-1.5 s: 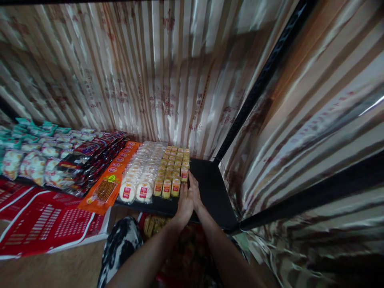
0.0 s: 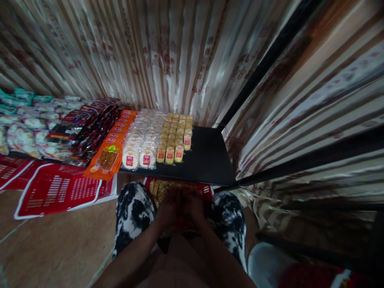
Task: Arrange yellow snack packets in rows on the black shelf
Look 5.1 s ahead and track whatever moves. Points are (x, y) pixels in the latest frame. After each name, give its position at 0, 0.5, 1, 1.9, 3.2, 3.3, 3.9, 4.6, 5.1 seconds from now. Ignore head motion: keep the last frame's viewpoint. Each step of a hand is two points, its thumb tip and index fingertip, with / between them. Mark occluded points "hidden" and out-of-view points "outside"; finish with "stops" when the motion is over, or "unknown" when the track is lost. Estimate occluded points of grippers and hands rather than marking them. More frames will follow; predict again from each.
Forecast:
yellow snack packet: hidden (185, 203) (184, 198) (190, 201) (188, 148) stops
left hand: (177, 209)/(182, 197) (184, 207)/(183, 200) (186, 208)/(182, 197) (190, 197)/(194, 184) (189, 169)/(189, 154) (189, 169)/(189, 155) (189, 166)/(190, 153) (187, 188)/(192, 184) (173, 213)/(176, 208)
right hand: (189, 201)/(184, 200) (193, 198)/(188, 196) (195, 199)/(192, 198) (194, 210)/(188, 201) (190, 150)/(192, 146) (191, 150)/(193, 147) (190, 151)/(190, 152) (197, 178)/(194, 173) unknown

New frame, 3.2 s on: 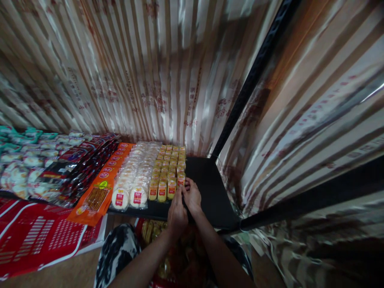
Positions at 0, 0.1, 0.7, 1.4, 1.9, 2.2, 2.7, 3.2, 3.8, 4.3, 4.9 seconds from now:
yellow snack packet: hidden hidden hidden hidden hidden hidden (172, 240) (177, 242) (187, 203) (181, 189) (179, 188)
left hand: (182, 208)/(182, 190) (182, 207)/(182, 190) (181, 204)/(182, 189) (179, 234)/(186, 228) (167, 270)/(170, 261) (161, 265)/(169, 260) (161, 240)/(164, 239) (166, 246)/(169, 244) (178, 230)/(185, 214) (179, 215)/(184, 200) (175, 210)/(181, 199)
right hand: (183, 185)/(184, 180) (184, 185)/(185, 180) (183, 186)/(183, 187) (190, 220)/(187, 213) unknown

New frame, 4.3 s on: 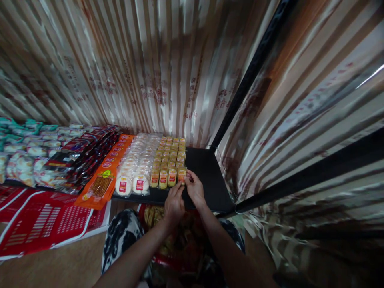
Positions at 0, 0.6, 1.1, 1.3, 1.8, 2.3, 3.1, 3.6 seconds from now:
left hand: (180, 200)/(185, 187) (176, 195)/(182, 186) (173, 212)/(181, 212) (172, 231)/(176, 229) (158, 227)/(160, 220) (158, 225)/(160, 218) (169, 228)/(171, 223) (172, 226)/(175, 222)
right hand: (186, 178)/(186, 171) (182, 181)/(183, 173) (187, 191)/(188, 185) (177, 217)/(173, 217) (170, 228)/(166, 218) (167, 224)/(165, 218) (185, 215)/(182, 226) (181, 227)/(180, 214)

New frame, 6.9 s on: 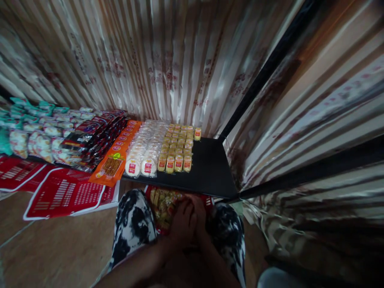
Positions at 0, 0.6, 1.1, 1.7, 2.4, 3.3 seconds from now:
yellow snack packet: hidden hidden (174, 210) (187, 211) (199, 209) (208, 164)
left hand: (195, 213)/(196, 203) (161, 214)/(163, 207) (163, 212)/(169, 200) (178, 209)/(185, 197) (193, 215)/(192, 204) (203, 177)/(203, 169)
right hand: (192, 204)/(185, 197) (167, 210)/(163, 208) unknown

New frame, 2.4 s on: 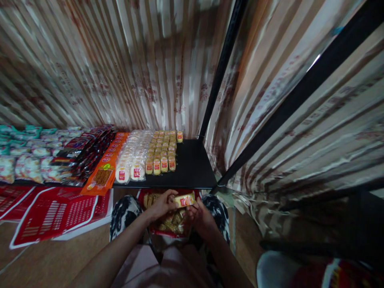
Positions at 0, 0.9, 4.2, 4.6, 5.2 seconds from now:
yellow snack packet: (184, 201) (190, 162) (180, 141) stops
left hand: (179, 206)/(178, 197) (186, 172)/(186, 166) unknown
right hand: (194, 197)/(189, 204) (189, 163)/(191, 160) (183, 215)/(180, 214) (181, 215)/(179, 216) (179, 216)/(177, 213)

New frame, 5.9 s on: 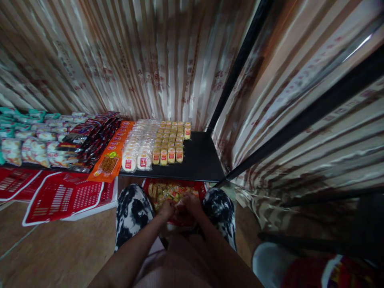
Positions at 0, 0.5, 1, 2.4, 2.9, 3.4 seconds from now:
yellow snack packet: (179, 203) (181, 192) (191, 181) (193, 137) (189, 137) (189, 137)
left hand: (175, 210)/(177, 207) (175, 195)/(178, 191) (186, 185)/(186, 182) (195, 144)/(194, 141) unknown
right hand: (186, 198)/(183, 198) (189, 187)/(186, 184) (194, 181)/(193, 178) (194, 140)/(195, 140) (193, 142)/(192, 139) (196, 151)/(194, 145)

